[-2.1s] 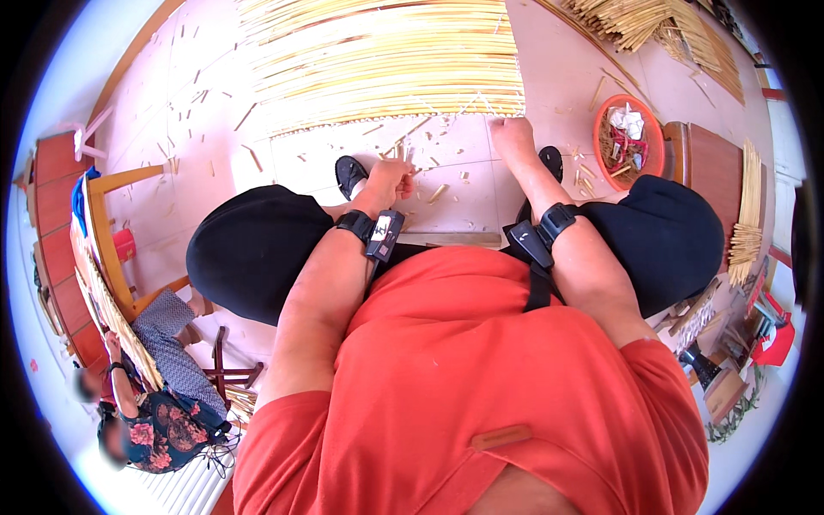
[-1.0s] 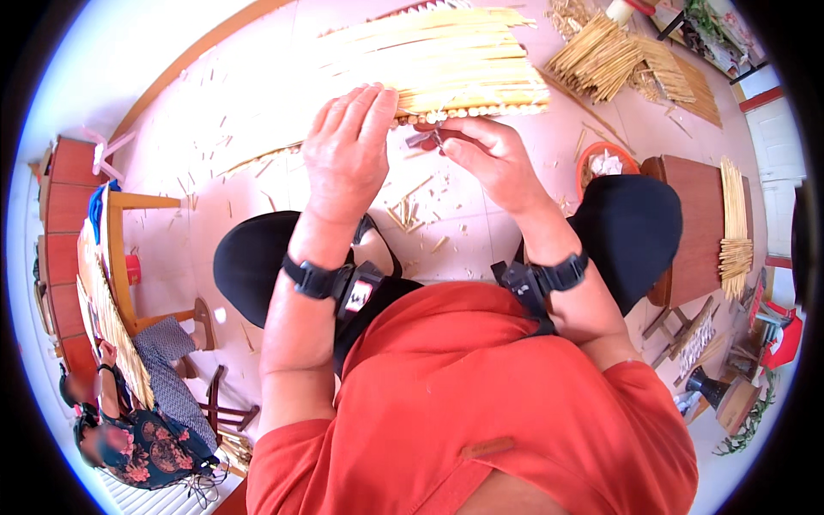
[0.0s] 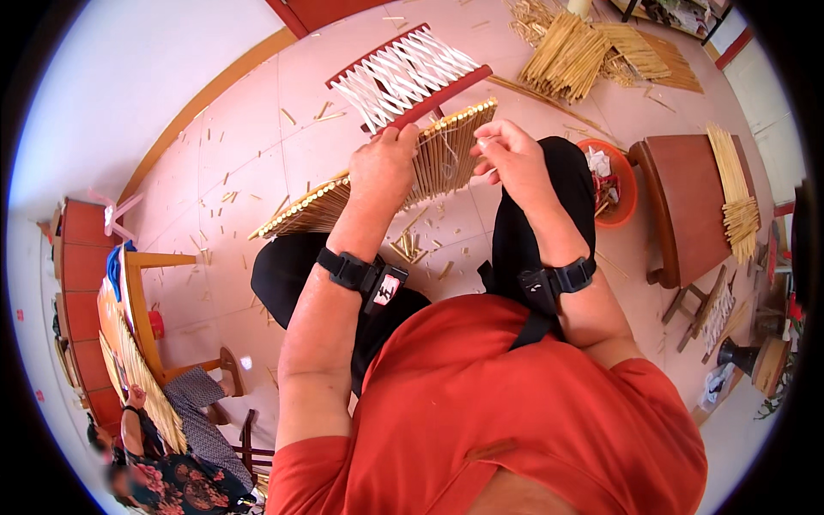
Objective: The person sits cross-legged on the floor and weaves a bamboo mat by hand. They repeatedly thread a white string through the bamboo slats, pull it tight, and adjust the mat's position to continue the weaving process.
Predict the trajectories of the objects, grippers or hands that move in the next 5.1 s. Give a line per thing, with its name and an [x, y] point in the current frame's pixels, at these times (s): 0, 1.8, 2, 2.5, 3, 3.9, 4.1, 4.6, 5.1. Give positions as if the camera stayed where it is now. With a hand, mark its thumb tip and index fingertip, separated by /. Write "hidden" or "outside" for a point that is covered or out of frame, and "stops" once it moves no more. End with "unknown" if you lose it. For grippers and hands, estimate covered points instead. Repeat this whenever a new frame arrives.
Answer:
woven bamboo slat mat: [406, 170] [419, 190] [427, 207] [435, 214] [423, 204] [404, 189] stops
white string: [463, 152] [514, 146] [521, 126] [541, 139] [534, 128] [520, 114] [521, 112] [521, 112] [527, 158]
left hand: [408, 149]/[408, 138] [481, 130]/[476, 127] [492, 135]/[486, 132] [515, 147]/[509, 145] [508, 140]/[503, 137] [501, 123]/[490, 118] [500, 121]/[490, 116] [497, 119]/[487, 110] [498, 117]/[484, 111]
right hand: [481, 140]/[476, 137] [519, 121]/[515, 119] [528, 131]/[524, 133] [552, 145]/[545, 143] [546, 135]/[538, 132] [531, 120]/[521, 117] [532, 117]/[522, 113] [531, 118]/[519, 111] [526, 114]/[518, 108]

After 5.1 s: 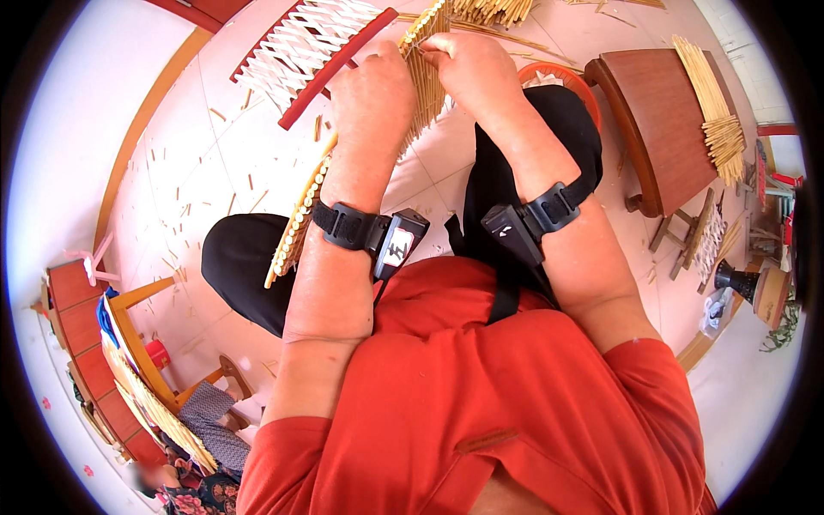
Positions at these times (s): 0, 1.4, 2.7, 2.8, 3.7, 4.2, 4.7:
woven bamboo slat mat: [328, 161] [390, 117] [352, 105] [354, 103] [288, 143] stops
white string: [445, 103] [416, 46] [380, 60] [382, 58] [412, 71] [402, 63] [404, 74]
left hand: [398, 65]/[382, 64] [398, 51]/[368, 57] [367, 58]/[339, 59] [368, 59]/[342, 60] [366, 55]/[343, 57] [373, 66]/[349, 66] [368, 60]/[343, 63]
right hand: [431, 54]/[423, 48] [430, 47]/[436, 44] [409, 51]/[389, 28] [405, 54]/[385, 33] [450, 68]/[448, 66] [387, 49]/[382, 64] [428, 95]/[418, 60]

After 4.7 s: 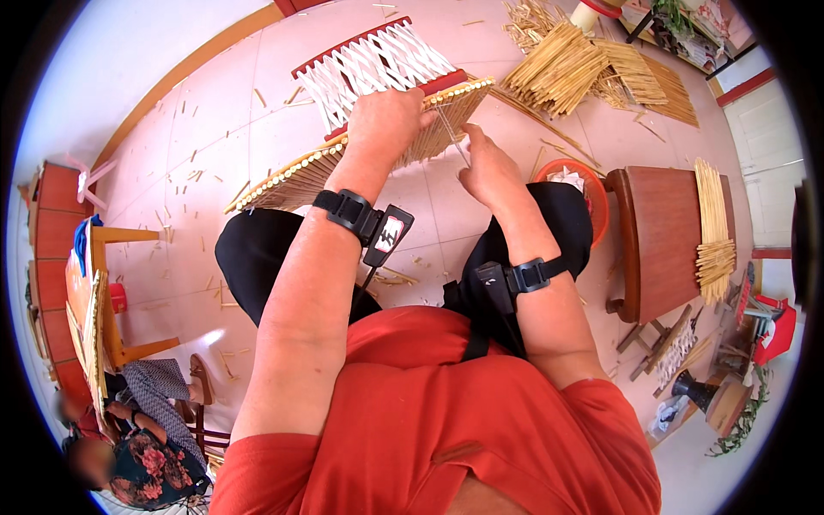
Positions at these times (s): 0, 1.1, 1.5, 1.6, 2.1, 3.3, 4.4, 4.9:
woven bamboo slat mat: [332, 165] [334, 160] [373, 134] [369, 141] [377, 130] [344, 115] [352, 144] [344, 142]
white string: [455, 139] [436, 105] [445, 151] [452, 155] [465, 162] [425, 173] [398, 199] [397, 198]
left hand: [430, 116]/[407, 109] [430, 113]/[411, 105] [397, 88]/[373, 80] [398, 100]/[376, 89] [354, 135]/[355, 108] [370, 185]/[367, 149] [377, 160]/[394, 171] [384, 152]/[405, 174]
right hand: [469, 166]/[471, 130] [442, 107]/[444, 114] [483, 124]/[478, 127] [506, 128]/[500, 129] [534, 129]/[527, 135] [451, 175]/[450, 180] [410, 202]/[415, 201] [406, 209]/[409, 208]

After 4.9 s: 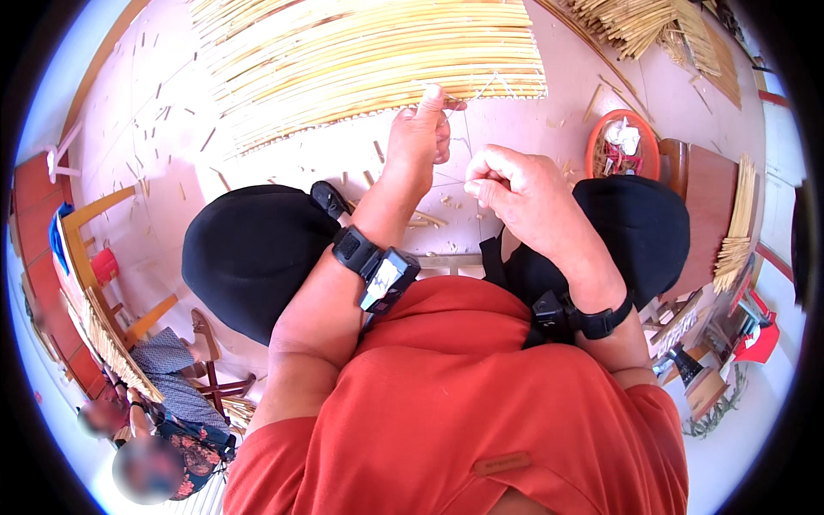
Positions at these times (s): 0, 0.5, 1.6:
woven bamboo slat mat: [367, 62] [353, 46] [335, 39]
white string: [461, 165] [439, 163] [370, 173]
left hand: [433, 82]/[459, 113] [392, 105]/[404, 111] [276, 126]/[286, 113]
right hand: [475, 185]/[478, 183] [454, 172]/[461, 173] [383, 200]/[391, 196]

